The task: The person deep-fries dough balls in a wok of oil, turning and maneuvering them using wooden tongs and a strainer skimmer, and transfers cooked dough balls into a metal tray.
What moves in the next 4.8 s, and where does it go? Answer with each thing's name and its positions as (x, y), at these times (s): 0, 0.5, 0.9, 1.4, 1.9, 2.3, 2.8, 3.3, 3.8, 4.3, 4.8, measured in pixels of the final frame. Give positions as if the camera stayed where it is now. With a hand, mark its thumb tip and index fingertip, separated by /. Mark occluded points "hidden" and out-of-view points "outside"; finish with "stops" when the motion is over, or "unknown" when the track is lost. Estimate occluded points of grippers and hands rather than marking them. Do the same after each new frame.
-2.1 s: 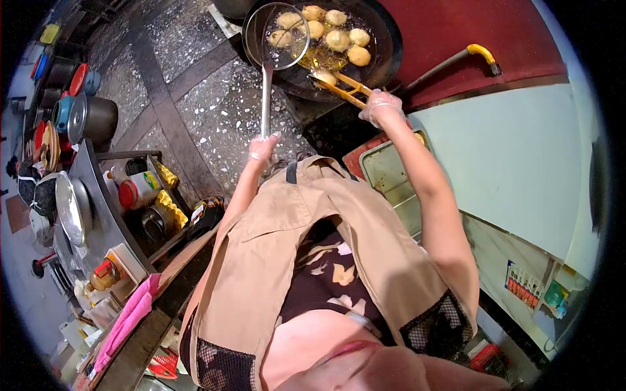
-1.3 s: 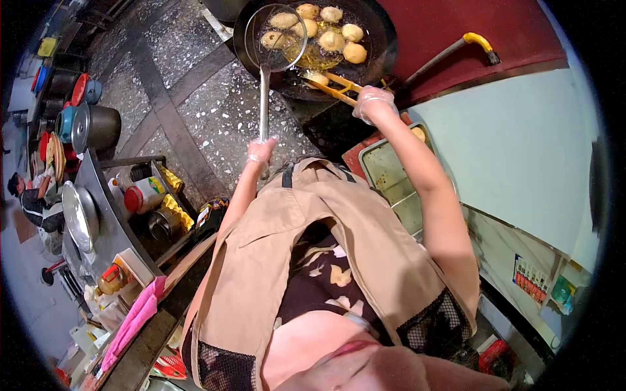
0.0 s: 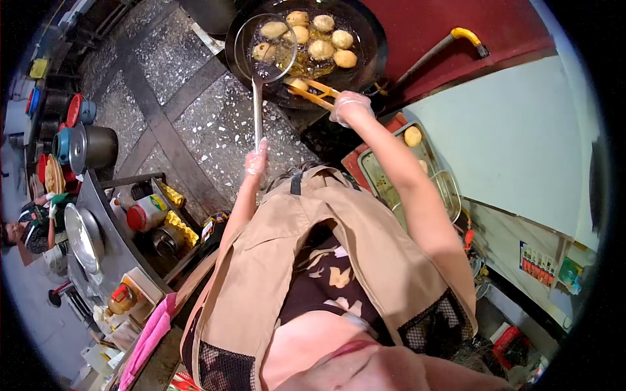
wire mesh skimmer: (262, 67) (247, 66) (248, 67) (249, 68) (249, 70) (249, 69) (247, 68) (250, 69) (253, 71) (255, 70) (246, 67)
wooden tongs: (319, 94) (315, 95) (323, 96) (333, 96) (341, 88) (346, 86) (353, 94) (405, 178) (407, 162) (410, 165) (326, 100)
fried dough ball: (297, 86) (291, 86) (299, 87) (310, 87) (302, 79) (310, 78) stops
fried dough ball: (413, 137) (413, 137) (413, 137) (413, 137) (413, 137) (413, 137) (413, 137) (413, 137) (420, 136) (422, 132) (311, 80)
left hand: (265, 140)/(266, 161) (253, 133)/(254, 154) (255, 136)/(255, 157) (255, 138)/(257, 158) (257, 138)/(258, 159) (256, 139)/(257, 158) (254, 137)/(258, 157) (254, 134)/(261, 153) (256, 133)/(261, 152) (259, 134)/(263, 154) (250, 132)/(255, 153)
right hand: (342, 115)/(344, 110) (340, 116)/(346, 110) (350, 116)/(352, 110) (359, 116)/(361, 110) (347, 105)/(358, 100) (353, 106)/(364, 100) (352, 123)/(368, 124) (401, 185)/(389, 187) (400, 169)/(389, 174) (397, 179)/(395, 186) (339, 129)/(355, 121)

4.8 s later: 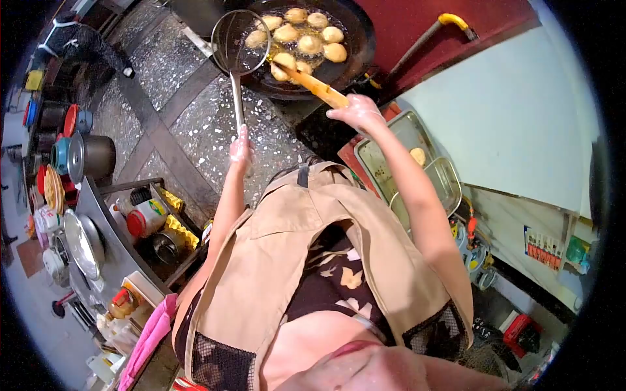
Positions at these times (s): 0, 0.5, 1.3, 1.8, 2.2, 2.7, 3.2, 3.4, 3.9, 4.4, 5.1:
wire mesh skimmer: (238, 63) (233, 62) (244, 55) (246, 54) (244, 53) (233, 49) (235, 49) (240, 51) (231, 51) stops
wooden tongs: (318, 88) (290, 86) (291, 81) (289, 82) (289, 81) (282, 76) (284, 76) (286, 76) (298, 65) (307, 65) (315, 66)
fried dough ball: (302, 70) (270, 75) (268, 73) (266, 76) (266, 73) stops
left hand: (244, 125)/(251, 147) (233, 128)/(237, 148) (230, 119)/(233, 142) (221, 108)/(217, 131) (213, 105)/(208, 126) (206, 102)/(199, 123) (207, 99)/(200, 121) (209, 100)/(202, 121) (211, 101)/(201, 123) (208, 101)/(207, 124) (211, 97)/(206, 114)
right hand: (332, 115)/(348, 107) (303, 105)/(321, 94) (302, 102)/(318, 95) (298, 104)/(315, 98) (302, 107)/(321, 100) (293, 99)/(311, 95) (295, 101)/(312, 94) (295, 99)/(313, 93) (309, 98)/(329, 89) (319, 101)/(333, 94) (323, 105)/(339, 101)

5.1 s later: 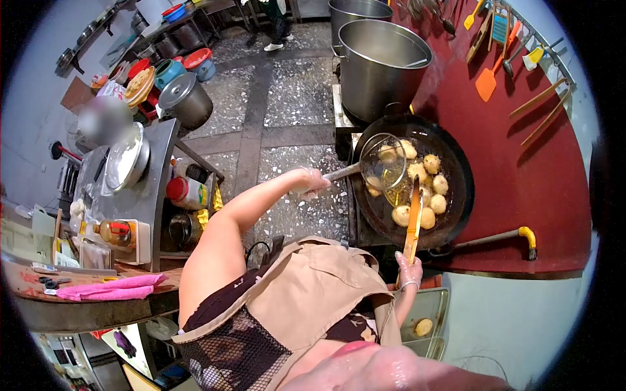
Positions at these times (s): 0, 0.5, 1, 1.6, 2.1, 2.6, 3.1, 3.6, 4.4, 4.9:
wooden tongs: (414, 221) (416, 223) (417, 225) (448, 243) (446, 240) (443, 228) (453, 224) (450, 221) (452, 204) (431, 199)
fried dough ball: (438, 203) (438, 203) (438, 203) (438, 203) (438, 203) (438, 203) (453, 203) (459, 198) stops
right hand: (397, 255)/(408, 257) (400, 255)/(411, 256) (402, 255)/(415, 255) (429, 263)/(438, 272) (440, 268)/(466, 258) (446, 244)/(458, 240) (448, 244)/(455, 248) (444, 242)/(468, 234) (448, 224)/(453, 228) (429, 218)/(448, 213)

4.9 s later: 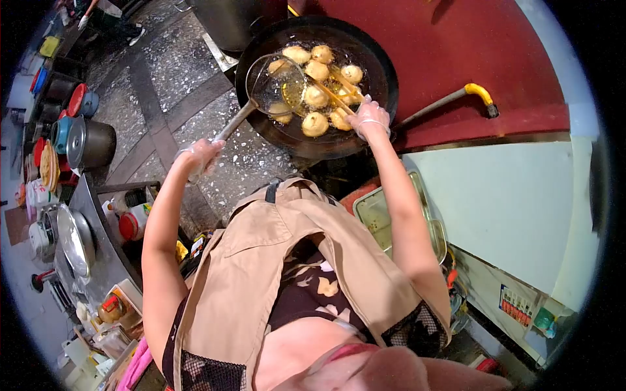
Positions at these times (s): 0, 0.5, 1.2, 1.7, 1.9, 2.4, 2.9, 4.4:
wooden tongs: (342, 95) (337, 90) (359, 99) (337, 84) (323, 74) (323, 80) (333, 116) (307, 144)
fried dough ball: (317, 70) (313, 74) (328, 79) stops
fried dough ball: (296, 55) (296, 55) (296, 55) (296, 55) (296, 55) (307, 56) (315, 57) (315, 57)
right hand: (350, 117)/(370, 101) (344, 111)/(355, 116) (361, 124)/(376, 132) (360, 92)/(363, 82) (347, 76)/(348, 63) (327, 77)/(323, 88) (346, 124)/(329, 138) (313, 174)/(335, 156)

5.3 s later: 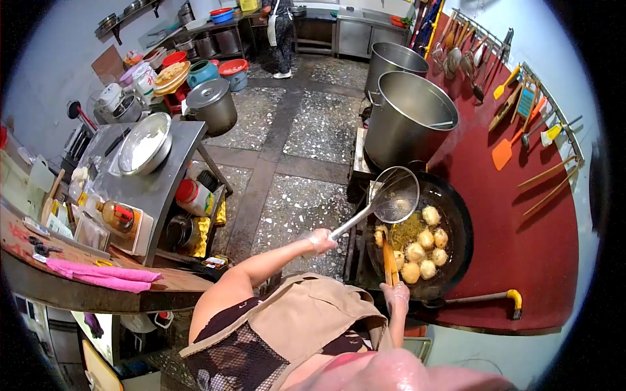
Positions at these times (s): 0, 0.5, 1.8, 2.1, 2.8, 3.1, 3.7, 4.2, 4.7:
left hand: (335, 246)/(328, 247) (339, 242)/(324, 255) (346, 246)/(334, 257) (347, 245)/(338, 259) (349, 246)/(336, 257) (346, 239)/(333, 245) (345, 231)/(332, 243) stops

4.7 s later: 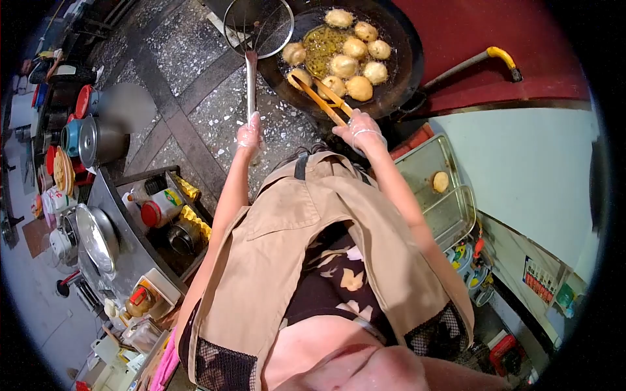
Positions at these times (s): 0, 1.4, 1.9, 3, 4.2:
wire mesh skimmer: (254, 43) (255, 44) (269, 49) stops
wooden tongs: hidden (321, 96) (315, 90) (398, 92) (389, 90)
left hand: (257, 113)/(259, 133) (254, 113)/(255, 132) (238, 109)/(228, 127) (230, 100)/(219, 116) (238, 104)/(226, 122)

